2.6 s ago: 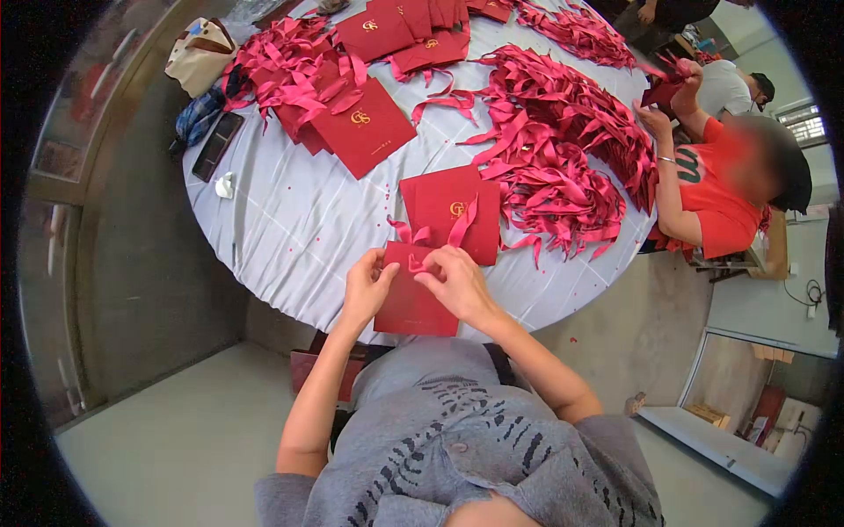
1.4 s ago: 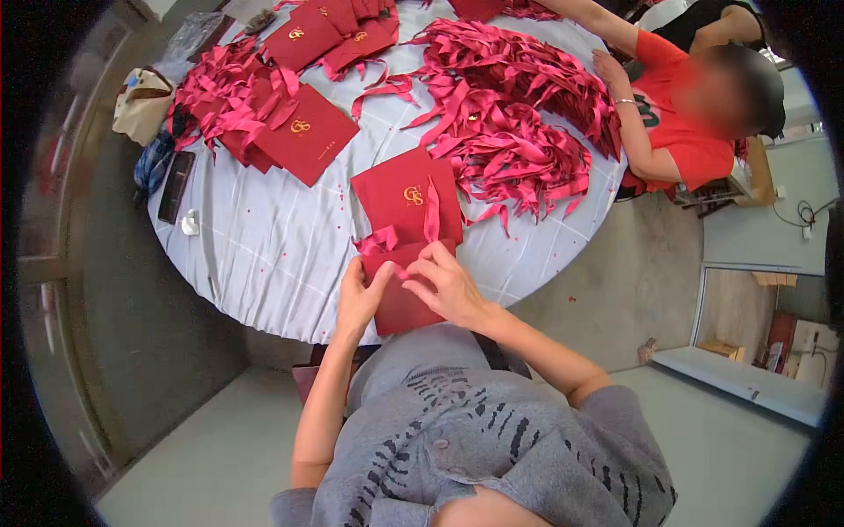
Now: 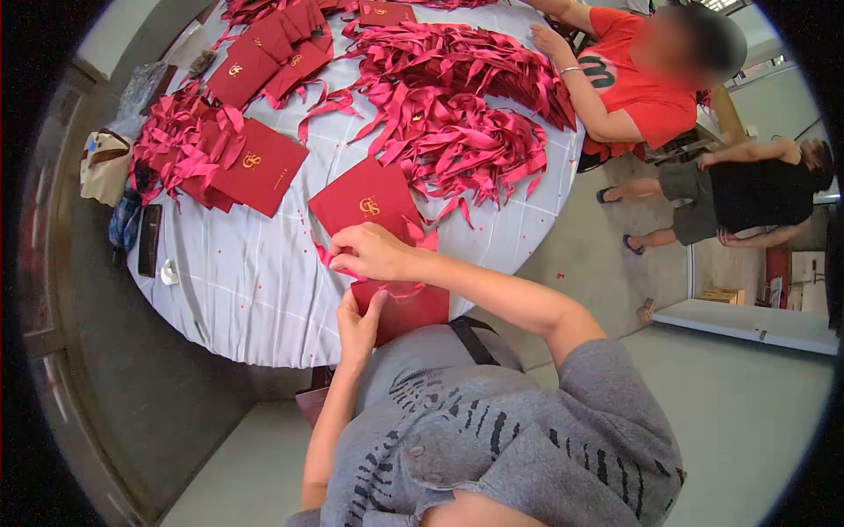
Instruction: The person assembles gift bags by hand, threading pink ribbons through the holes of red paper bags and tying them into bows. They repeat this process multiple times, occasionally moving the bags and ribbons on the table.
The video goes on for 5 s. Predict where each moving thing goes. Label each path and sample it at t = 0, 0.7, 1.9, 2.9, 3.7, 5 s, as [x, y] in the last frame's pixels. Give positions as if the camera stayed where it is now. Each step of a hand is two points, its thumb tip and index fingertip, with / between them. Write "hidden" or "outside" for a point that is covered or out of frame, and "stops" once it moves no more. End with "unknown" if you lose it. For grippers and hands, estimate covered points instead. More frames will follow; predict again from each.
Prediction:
red paper gift bag with gold logo: [406, 307] [403, 303] [417, 308] [407, 309] [405, 313] [425, 303]
pink satin ribbon: [396, 285] [399, 284] [412, 243] [402, 243] [406, 255] [409, 266]
left hand: [382, 293]/[378, 287] [377, 292]/[375, 288] [403, 282]/[401, 274] [396, 269]/[399, 252] [403, 284]/[393, 281] [417, 304]/[399, 309]
right hand: [332, 265]/[334, 258] [416, 261]/[428, 255] [416, 241]/[424, 246] [404, 244]/[419, 247] [414, 247]/[423, 255] [410, 249]/[399, 251]

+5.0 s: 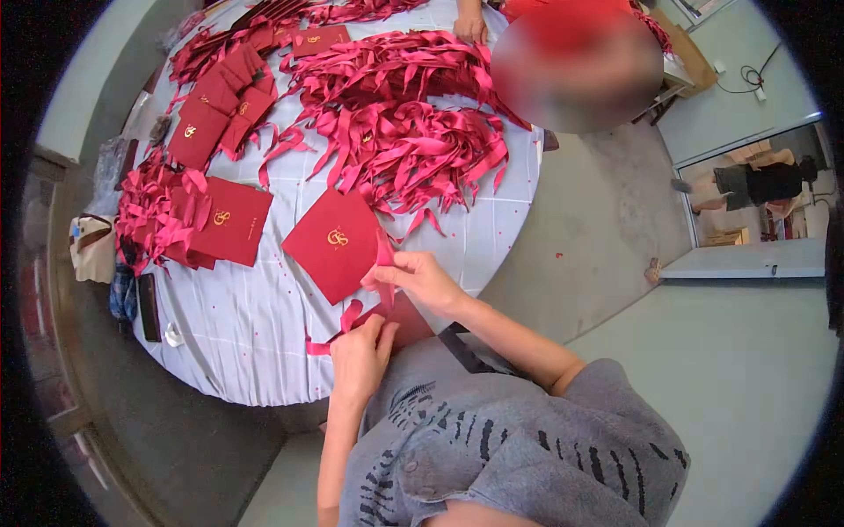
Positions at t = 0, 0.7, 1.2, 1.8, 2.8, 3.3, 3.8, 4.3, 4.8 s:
red paper gift bag with gold logo: [402, 323] [385, 333] [367, 344] [371, 342] [365, 349] [226, 250] [235, 218] [208, 232] [221, 239]
pink satin ribbon: [382, 289] [369, 312] [329, 339] [341, 335] [321, 347] [144, 281] [86, 285] [86, 285] hidden
left hand: [395, 325]/[379, 333] [397, 334]/[382, 343] [338, 355]/[332, 352] [351, 340]/[354, 331] [265, 314]/[281, 321] [143, 291]/[143, 277] [240, 248]/[225, 254] [212, 253]/[189, 264] [298, 273]/[281, 254]
right hand: [376, 274]/[367, 277] [392, 257]/[375, 275] [377, 292]/[372, 303] [378, 300]/[376, 306] [374, 304]/[372, 300] [187, 202]/[199, 180] [257, 207]/[257, 175] [234, 221]/[232, 191] [363, 216]/[365, 195]

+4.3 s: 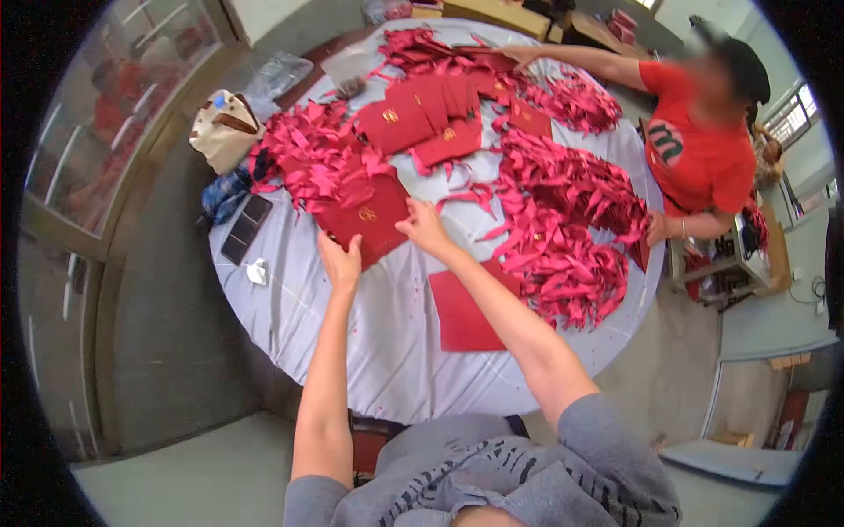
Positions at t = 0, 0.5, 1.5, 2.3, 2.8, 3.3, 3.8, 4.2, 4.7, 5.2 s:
red paper gift bag with gold logo: [367, 217] [380, 234] stops
red paper gift bag with gold logo: [471, 308] [478, 309] [481, 352] [482, 365] [476, 367] [464, 358] [457, 360] [467, 388] [471, 395] [469, 397]
pink satin ribbon: hidden hidden hidden hidden [592, 259] [540, 354] [549, 376] [532, 377] stops
left hand: [358, 236]/[328, 228] [439, 310]/[434, 285] [453, 365]/[483, 349] [463, 386]/[474, 377] [446, 399]/[464, 385] [437, 389]/[454, 373] [431, 373]/[435, 364] [433, 374]/[442, 369] [439, 378]/[449, 373] [441, 378]/[450, 370]
right hand: [396, 225]/[407, 200] [516, 298]/[525, 283] [527, 366]/[530, 342] [572, 284]/[572, 272] [593, 257]/[594, 258] [523, 369]/[519, 356] [554, 364]/[536, 367] [497, 397]/[493, 396] [479, 396]/[481, 398] [467, 389]/[476, 391]

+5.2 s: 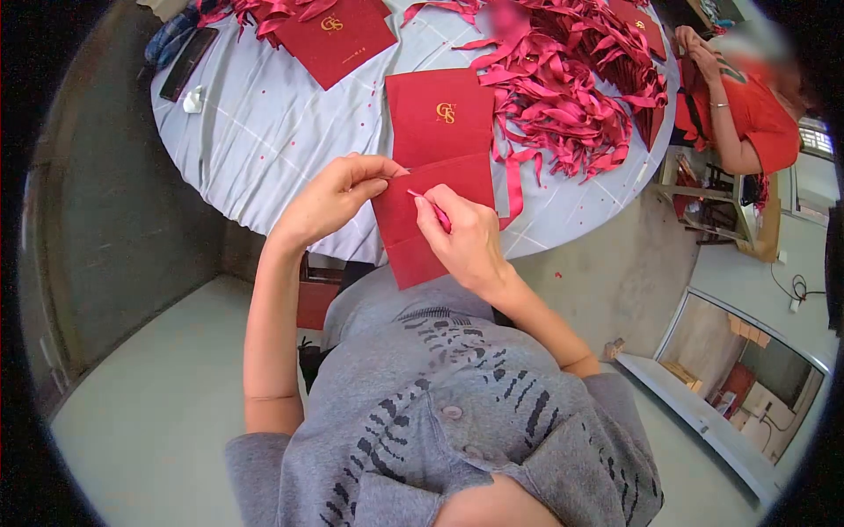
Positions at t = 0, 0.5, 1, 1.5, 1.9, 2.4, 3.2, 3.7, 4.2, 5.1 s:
red paper gift bag with gold logo: [425, 225] [429, 223] [439, 232] [479, 235] [473, 231] [485, 231] [447, 216] [420, 207] [419, 208] [435, 205]
pink satin ribbon: [512, 202] [516, 201] [531, 187] [496, 240] [490, 236] [477, 213] [450, 179] [434, 186] [456, 181] [427, 196]
left hand: [385, 186]/[400, 177] [402, 199]/[408, 179] [409, 198]/[422, 178] [442, 219]/[451, 195] [438, 217]/[437, 192] [450, 223]/[464, 199] [413, 186]/[415, 172] [388, 178]/[390, 165] [386, 163]/[393, 152] [428, 162]/[434, 161]
right hand: [420, 203]/[433, 208] [422, 204]/[436, 210] [443, 188]/[458, 175] [457, 206]/[452, 204] [436, 195]/[430, 195] [412, 137]/[409, 142] [459, 187]/[477, 164] [474, 203]/[477, 189] [515, 201]/[510, 195] [469, 182]/[463, 190]

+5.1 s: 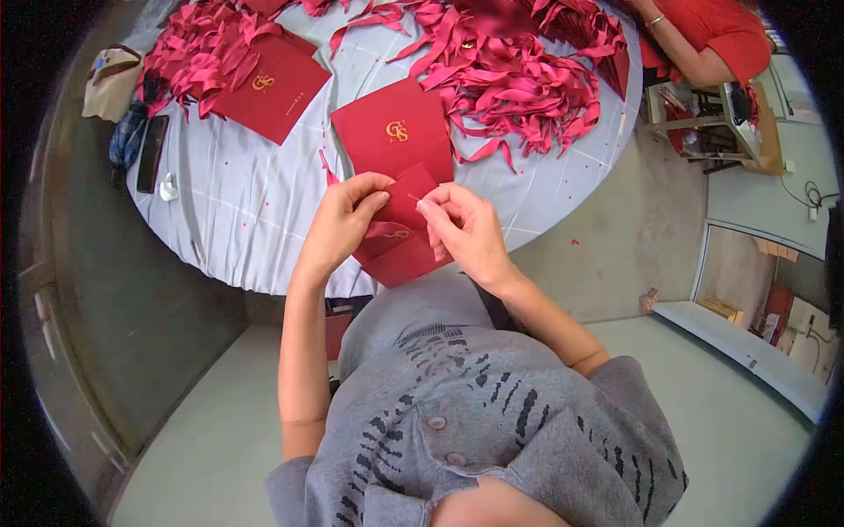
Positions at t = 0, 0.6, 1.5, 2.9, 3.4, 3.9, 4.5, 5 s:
red paper gift bag with gold logo: [402, 233] [409, 233] [416, 234] [422, 240] [427, 231] [421, 236] [393, 239] [388, 250]
pink satin ribbon: [388, 231] [394, 233] [345, 200] [413, 246] [421, 230] [414, 239] [384, 246] [382, 245]
left hand: [383, 195]/[390, 191] [392, 202]/[398, 194] [407, 208]/[411, 190] [407, 240]/[408, 227] [403, 233]/[400, 222] [401, 233]/[397, 221] [347, 227]/[350, 229] [336, 212]/[352, 213]
right hand: [423, 205]/[422, 214] [423, 206]/[433, 210] [422, 208]/[428, 210] [413, 221]/[421, 209] [395, 156]/[394, 160] [406, 208]/[402, 213] [396, 192]/[392, 198] [399, 199]/[397, 206]

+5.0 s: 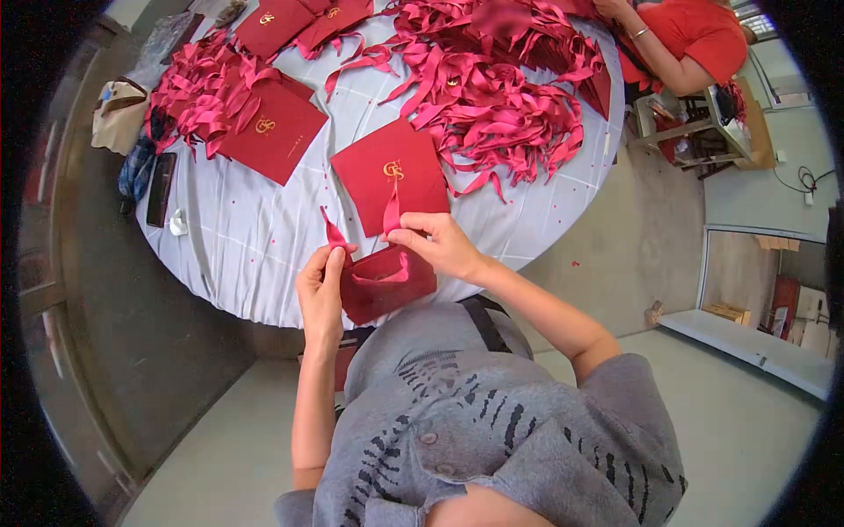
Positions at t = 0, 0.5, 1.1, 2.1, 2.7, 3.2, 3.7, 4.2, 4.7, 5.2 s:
red paper gift bag with gold logo: [386, 282] [391, 283] [404, 283] [399, 259] [387, 253] [398, 276] [403, 277] [398, 273] [390, 265] [385, 260]
pink satin ribbon: [381, 278] [375, 264] [385, 266] [366, 237] [337, 234] [350, 227] [369, 224] [341, 225] [354, 220] [348, 216]
left hand: [337, 249]/[352, 249] [324, 240]/[341, 244] [358, 255]/[366, 255] [328, 219]/[341, 213] [347, 242]/[345, 245] [357, 247]/[356, 235] [368, 251]/[369, 238] [374, 255]/[375, 240] [360, 244]/[353, 241] [371, 238]/[376, 232]
right hand: [394, 235]/[393, 241] [394, 218]/[398, 225] [404, 239]/[398, 250] [413, 256]/[406, 228] [404, 222]/[401, 211] [384, 217]/[384, 215] [404, 202]/[404, 192] [356, 234]/[359, 227] [382, 179]/[391, 169] [435, 213]/[439, 211]

